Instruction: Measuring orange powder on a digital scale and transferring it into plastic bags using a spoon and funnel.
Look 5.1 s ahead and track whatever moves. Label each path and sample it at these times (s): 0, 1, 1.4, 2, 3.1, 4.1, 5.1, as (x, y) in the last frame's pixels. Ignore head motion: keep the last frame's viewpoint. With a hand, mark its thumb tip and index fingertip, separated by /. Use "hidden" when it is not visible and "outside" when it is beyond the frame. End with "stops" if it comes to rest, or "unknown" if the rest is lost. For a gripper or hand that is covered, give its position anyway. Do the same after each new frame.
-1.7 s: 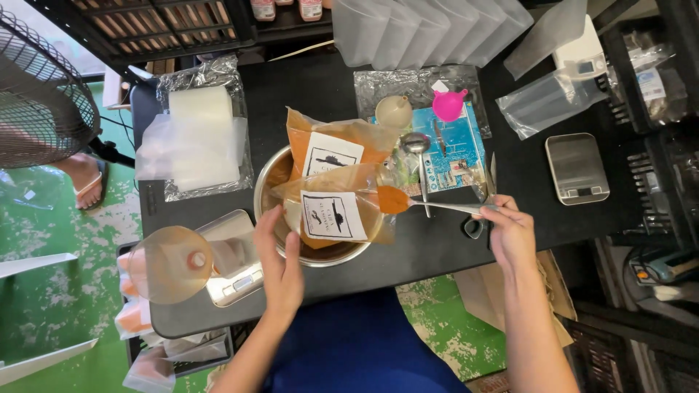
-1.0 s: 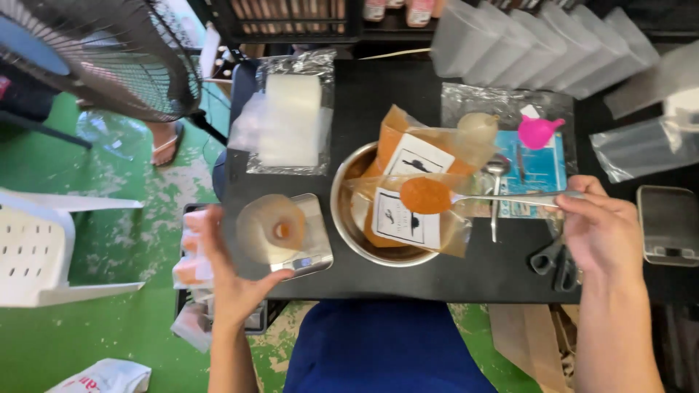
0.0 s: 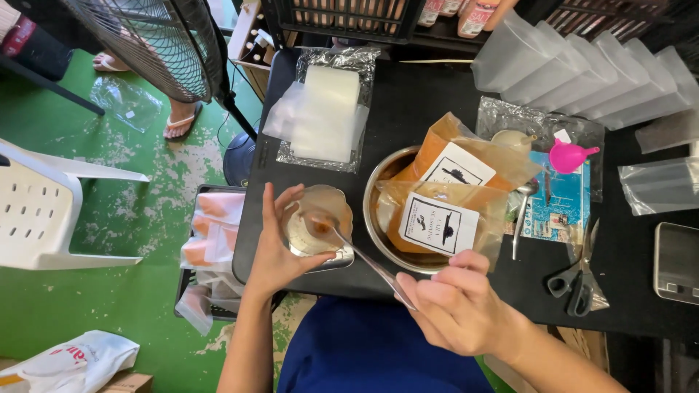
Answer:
long metal spoon: (360, 254) (575, 272) hidden hidden hidden hidden hidden
nearly empty labelled seasoning bag: (440, 222) (440, 222) (441, 225) (551, 218) (598, 231) (487, 194) (468, 207)
left hand: (334, 253)/(268, 181) (329, 281)/(304, 254) (406, 233)/(405, 225) (441, 200)/(451, 195) (467, 158)/(483, 164) (408, 149)/(431, 146) (403, 157)/(414, 162)
right hand: (404, 285)/(404, 278) (633, 291)/(640, 301) (475, 218)/(471, 218) (692, 222)/(671, 225) outside (597, 233)/(587, 222) (516, 241)/(524, 230)

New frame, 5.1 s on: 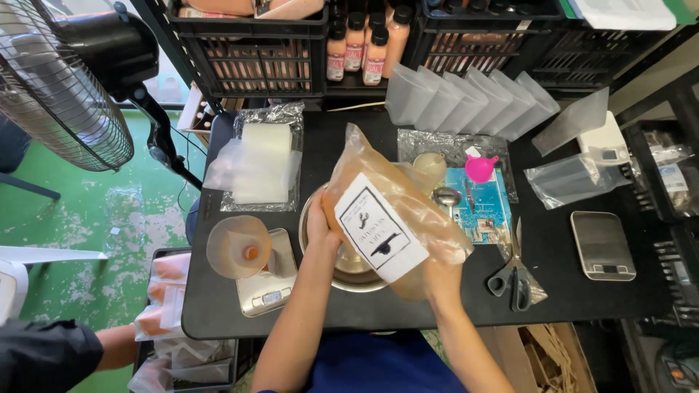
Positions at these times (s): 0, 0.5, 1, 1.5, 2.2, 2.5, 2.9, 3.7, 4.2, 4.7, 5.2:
long metal spoon: hidden hidden (426, 265) (458, 286) (476, 265) (382, 231) (291, 225) (249, 272) (276, 254) (499, 311) (507, 296)
nearly empty labelled seasoning bag: (388, 218) (391, 241) (371, 249) (372, 250) (370, 250) (370, 250) (370, 250) (370, 250) (370, 250) (370, 250) (376, 257)
left hand: (325, 184)/(339, 188) (327, 224)/(331, 223) (338, 237)/(327, 233) (346, 232)/(338, 224) (271, 268)/(266, 276) (251, 290)/(187, 228) (255, 281)/(192, 212) (249, 278)/(191, 204) (252, 277)/(192, 204) (334, 293)/(330, 258) (370, 241)/(398, 219)
right hand: (417, 236)/(424, 226) (430, 246)/(432, 247) (451, 270)/(451, 270) (506, 302)/(507, 297) (549, 273)/(551, 268) (452, 223)/(455, 216) (337, 212)/(340, 215) (277, 296)/(283, 293) (317, 284)/(325, 281) (563, 322)/(568, 336) (570, 302)/(579, 301)

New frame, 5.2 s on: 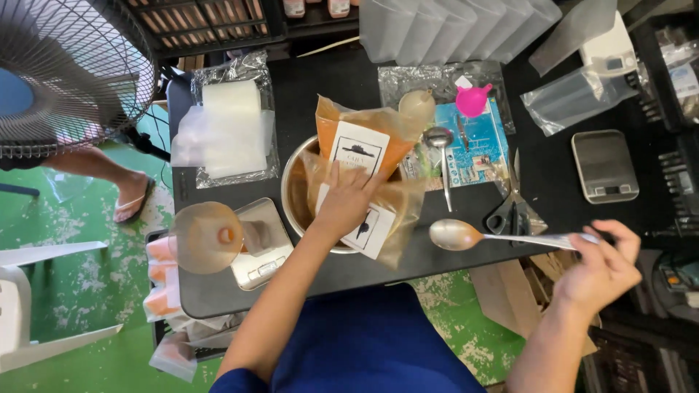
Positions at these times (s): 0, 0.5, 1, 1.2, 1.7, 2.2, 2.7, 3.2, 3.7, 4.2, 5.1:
long metal spoon: (505, 237) (393, 209) (349, 209) stops
nearly empty labelled seasoning bag: (366, 213) (368, 172) (411, 212) (362, 185) (374, 110) (369, 117) (313, 135) (269, 163) (252, 175) (241, 213) (241, 216)
left hand: (357, 197)/(384, 169) (320, 156)/(332, 154) (361, 136)/(372, 152) (319, 118)/(312, 73) (301, 170)/(296, 169) (258, 146)/(253, 103) (214, 195)/(215, 186) (203, 207)/(205, 197) (205, 202)/(205, 195) (191, 201)/(189, 193) (169, 208)/(164, 198)
right hand: (572, 234)/(582, 232) (422, 207)/(424, 202) (437, 230)/(401, 230) (406, 197)/(393, 180) (417, 175)/(420, 152) (421, 162)/(420, 144) (386, 160)/(381, 133) (344, 182)/(339, 174) (342, 216)/(338, 198) (335, 223)/(337, 214) (266, 229)/(305, 139)

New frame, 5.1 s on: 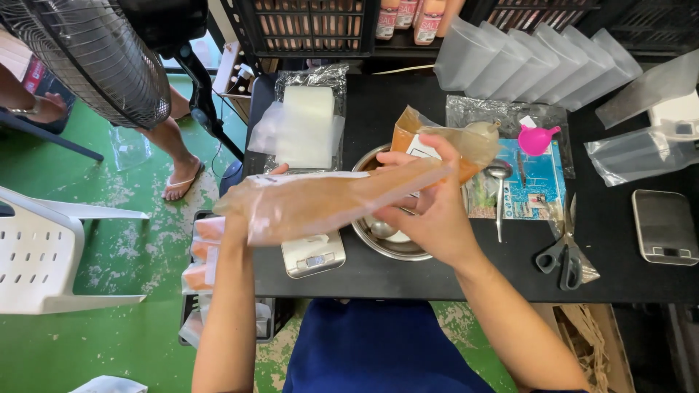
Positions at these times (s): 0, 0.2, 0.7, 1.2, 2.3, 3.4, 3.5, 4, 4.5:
nearly empty labelled seasoning bag: (328, 202) (326, 222) (315, 200) (322, 175) (302, 157) (315, 172) (309, 175) (317, 174) (301, 182)
left hand: (258, 184)/(255, 176) (252, 187)/(248, 178) (240, 202)/(206, 156) (238, 181)/(240, 178) (215, 178)/(217, 176) (222, 187)/(222, 187) (221, 187)/(222, 186) (217, 186)/(219, 189) (211, 187)/(216, 195)
right hand: (370, 212)/(420, 139) (380, 191)/(419, 129) (373, 168)/(400, 121) (377, 165)/(379, 149) (347, 203)/(362, 182) (401, 148)/(416, 118) (417, 131)/(419, 128) (361, 181)/(364, 151) (323, 196)/(353, 193)

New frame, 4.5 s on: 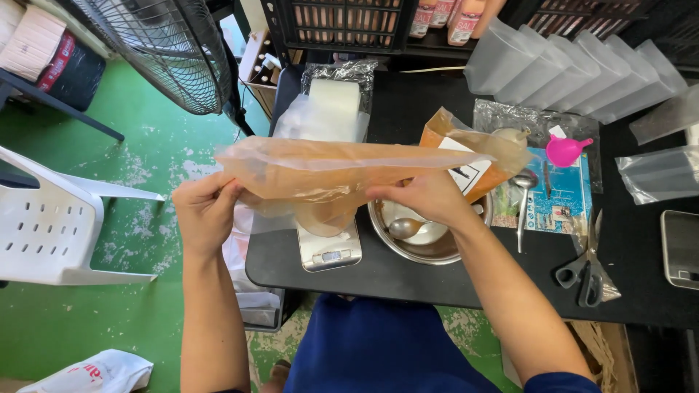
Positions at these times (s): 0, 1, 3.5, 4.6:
nearly empty labelled seasoning bag: (333, 177) (335, 114) (625, 255) (625, 255)
left hand: (245, 176)/(249, 184) (281, 99)/(284, 109) (233, 267)/(255, 241) (346, 242)/(292, 187)
right hand: (356, 193)/(386, 192) (376, 134)/(375, 130) (513, 277)/(519, 267) (329, 241)/(301, 178)

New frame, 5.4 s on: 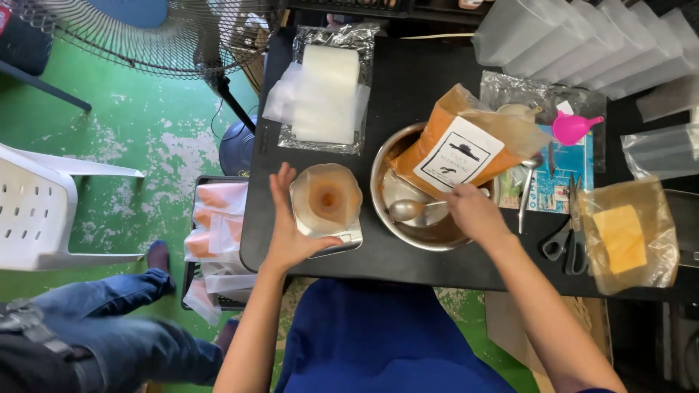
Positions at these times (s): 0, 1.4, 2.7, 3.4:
long metal spoon: (431, 204) (365, 198) (541, 205) (553, 179)
left hand: (345, 244)/(270, 171) (338, 229)/(276, 153) (331, 290)/(275, 239) (427, 265)/(438, 260)
right hand: (449, 206)/(446, 201) (381, 212)/(377, 209) (544, 232)/(543, 223) (542, 211)/(548, 200)

